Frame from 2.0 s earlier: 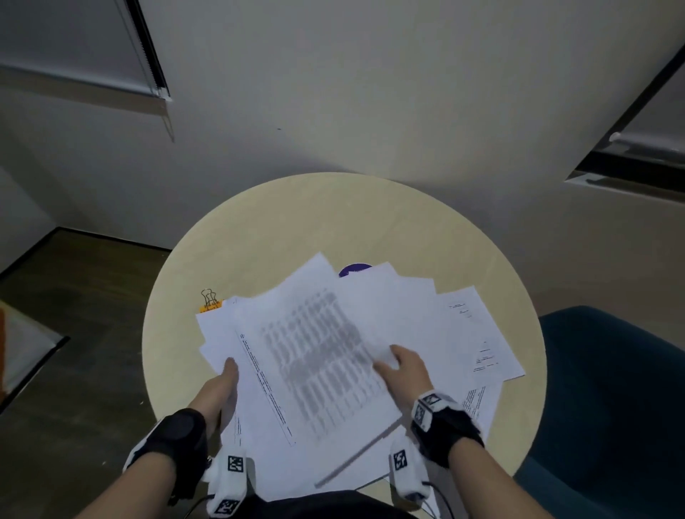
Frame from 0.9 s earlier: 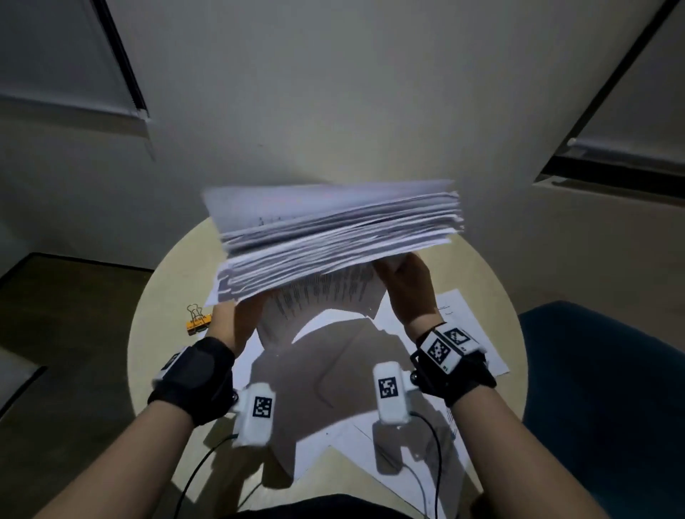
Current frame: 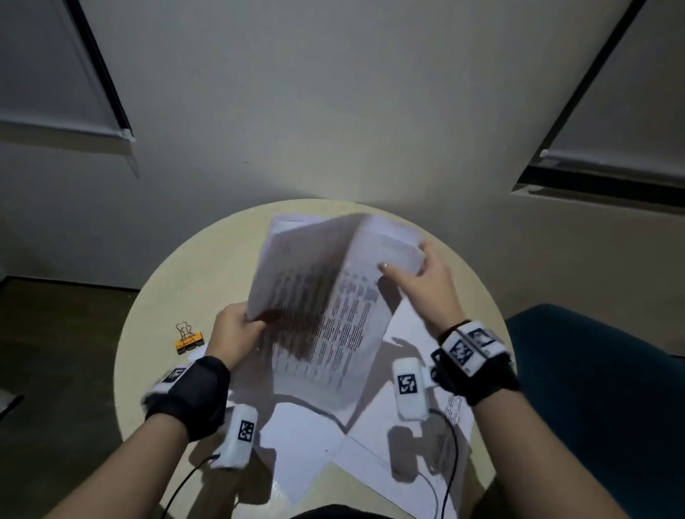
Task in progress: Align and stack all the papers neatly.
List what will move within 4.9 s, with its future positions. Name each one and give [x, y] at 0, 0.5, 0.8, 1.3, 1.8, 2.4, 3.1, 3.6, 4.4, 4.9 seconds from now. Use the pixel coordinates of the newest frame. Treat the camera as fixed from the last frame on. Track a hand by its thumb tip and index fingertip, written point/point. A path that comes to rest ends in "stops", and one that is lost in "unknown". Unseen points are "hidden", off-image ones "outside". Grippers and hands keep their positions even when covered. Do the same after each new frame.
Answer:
stack of printed papers: [326, 310] [320, 327] [331, 321] [329, 344] [330, 354] [334, 344] [320, 310] [343, 325] [297, 389] [273, 394]
white printed sheet: hidden hidden hidden hidden hidden hidden hidden hidden [418, 368] [394, 362]
left hand: [277, 314]/[277, 318] [288, 289]/[275, 251] [262, 320]/[235, 293] [276, 358]/[273, 340] [276, 363]/[254, 341] [279, 348]/[273, 339] [266, 348]/[261, 354] [259, 341]/[276, 356] [258, 405]/[250, 428] [238, 409]/[227, 429]
right hand: [381, 263]/[396, 242] [402, 310]/[405, 322] [411, 335]/[413, 322] [386, 372]/[387, 342] [391, 391]/[415, 358] [396, 354]/[407, 345] [404, 312]/[401, 309] [368, 336]/[363, 335] [362, 465]/[371, 374] [407, 378]/[397, 364]

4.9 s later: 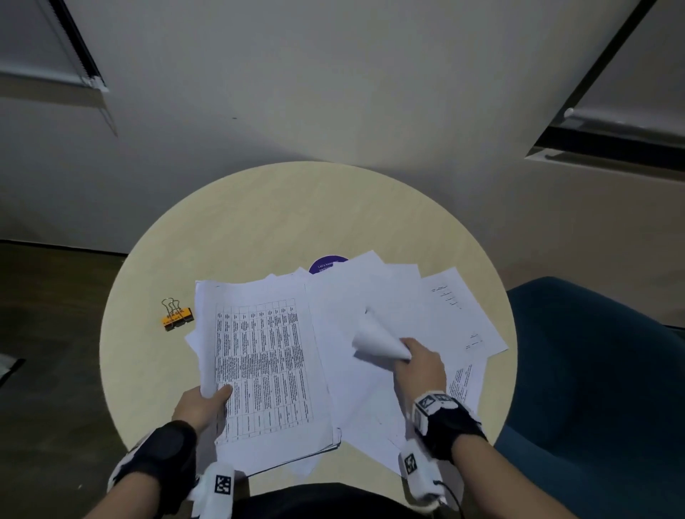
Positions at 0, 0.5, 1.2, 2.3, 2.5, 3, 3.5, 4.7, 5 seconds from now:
stack of printed papers: [265, 372] [263, 402] [268, 388] [270, 374] [268, 369] [255, 394] [242, 382] [266, 383] [242, 379]
white printed sheet: [391, 342] [287, 326] [276, 368] [263, 345] [259, 350] [251, 388] [239, 378] hidden hidden
white printed sheet: [353, 294] [353, 294] [366, 309] [387, 315] [396, 326] [334, 347] [385, 273] [249, 390] [265, 366]
left hand: [230, 388]/[218, 409] [235, 386]/[226, 412] [227, 368]/[218, 395] [235, 376]/[229, 395] [238, 400]/[235, 397] [206, 446]/[220, 423] [190, 399]/[186, 405] [197, 407]/[230, 385] [191, 414]/[225, 379]
right hand: [404, 359]/[394, 344] [326, 340]/[342, 329] [388, 361]/[396, 326] [436, 334]/[439, 334] [421, 351]/[437, 348] [374, 383]/[379, 386] [433, 323]/[432, 328] [328, 382]/[349, 360] [360, 346]/[368, 357]

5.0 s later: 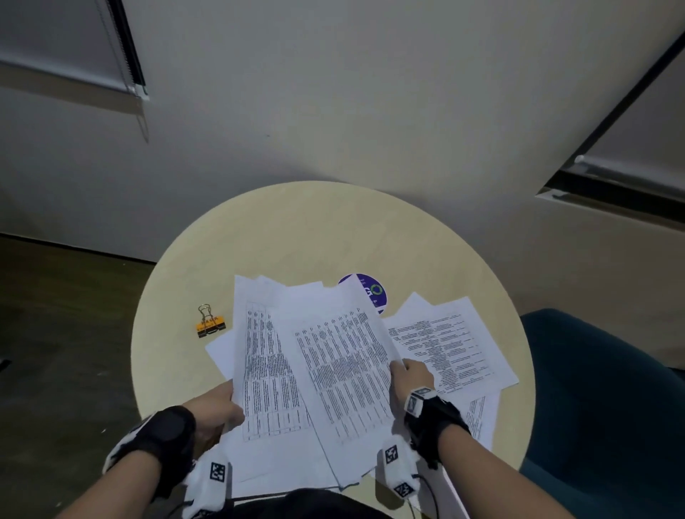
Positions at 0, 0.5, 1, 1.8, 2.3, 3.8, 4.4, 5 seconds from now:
stack of printed papers: [284, 391] [293, 383] [294, 383] [298, 387] [295, 387] [340, 284] [356, 283] [352, 277]
white printed sheet: [340, 375] [293, 381] [294, 383] [298, 387] hidden hidden hidden hidden
white printed sheet: hidden [376, 355] [370, 373] [351, 312] [302, 387] hidden hidden hidden
left hand: [235, 423]/[266, 390] [257, 391]/[247, 392] [251, 392]/[254, 390] [256, 395]/[264, 391] [253, 384]/[249, 394] [313, 293]/[303, 283] [325, 286]/[315, 282] [296, 255]/[273, 225]
right hand: [394, 364]/[405, 375] [366, 372]/[395, 340] [356, 395]/[374, 365] [357, 375]/[362, 360] [344, 363]/[365, 348] [374, 285]/[374, 291] [389, 279]/[403, 264] [425, 273]/[422, 284]

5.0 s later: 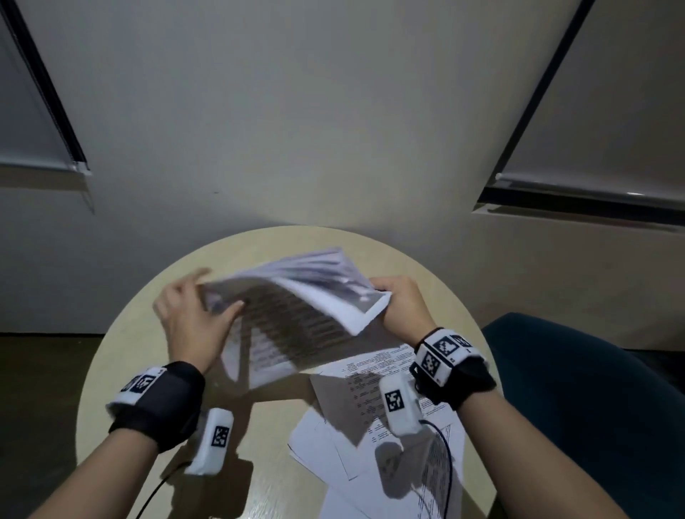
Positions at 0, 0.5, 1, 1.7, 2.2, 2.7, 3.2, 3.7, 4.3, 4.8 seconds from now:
stack of printed papers: [294, 316] [302, 353] [304, 370] [300, 356] [312, 333] [308, 323] [304, 324] [301, 333] [291, 338] [268, 395]
left hand: [238, 303]/[212, 278] [229, 351]/[226, 338] [250, 371]/[241, 358] [248, 376]/[238, 361] [254, 314]/[258, 307] [271, 324]/[267, 313] [289, 326]/[275, 315] [278, 354]/[272, 332] [274, 354]/[269, 359] [252, 389]/[232, 413]
right hand: [363, 300]/[359, 312] [374, 366]/[371, 353] [384, 372]/[387, 361] [366, 358]/[371, 336] [358, 321]/[338, 319] [339, 338]/[343, 331] [330, 323]/[345, 325] [324, 367]/[330, 353] [326, 335]/[331, 322] [333, 414]/[340, 392]

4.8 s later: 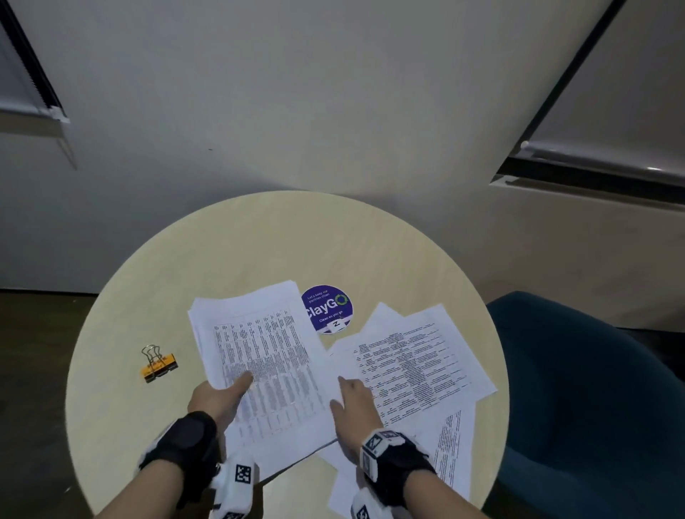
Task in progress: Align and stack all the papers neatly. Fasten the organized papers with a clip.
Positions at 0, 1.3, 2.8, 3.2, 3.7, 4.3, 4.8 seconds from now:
stack of printed papers: [268, 377] [255, 394] [247, 413] [257, 405] [260, 403] stops
white printed sheet: [415, 369] [372, 372] [261, 362] [265, 389] [245, 411] stops
white printed sheet: [444, 449] [444, 449] [444, 449] [444, 449] [381, 424] [371, 433] [400, 386]
left hand: [250, 369]/[230, 395] [220, 402]/[205, 411] [228, 405]/[219, 400] [210, 390]/[210, 398] [213, 390]/[211, 407] [212, 393]/[213, 402] [214, 400]/[212, 407]
right hand: [335, 396]/[342, 373] [360, 411]/[408, 371] [316, 355]/[323, 341] [335, 372]/[342, 360] [398, 390]/[442, 379] [385, 412]/[430, 398] [439, 366]/[440, 361]

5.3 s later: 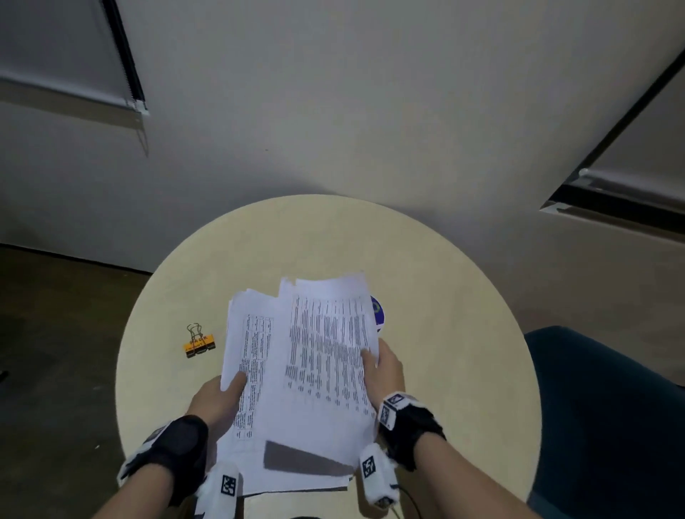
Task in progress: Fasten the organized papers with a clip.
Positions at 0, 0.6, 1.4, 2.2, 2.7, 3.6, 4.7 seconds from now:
stack of printed papers: [278, 396] [282, 385] [329, 392] [348, 369] [348, 356] [342, 331] [325, 407]
white printed sheet: [321, 366] [281, 362] hidden hidden hidden hidden hidden
left hand: [244, 369]/[245, 382] [252, 387]/[243, 399] [259, 358]/[216, 304] [272, 369]/[274, 343] [286, 347]/[285, 331] [307, 323]/[303, 314] [197, 348]/[180, 333]
right hand: [367, 349]/[362, 340] [303, 378]/[327, 336] [389, 394]/[384, 391] [420, 383]/[414, 369] [415, 343]/[465, 289] [373, 340]/[373, 338] [380, 389]/[399, 381]

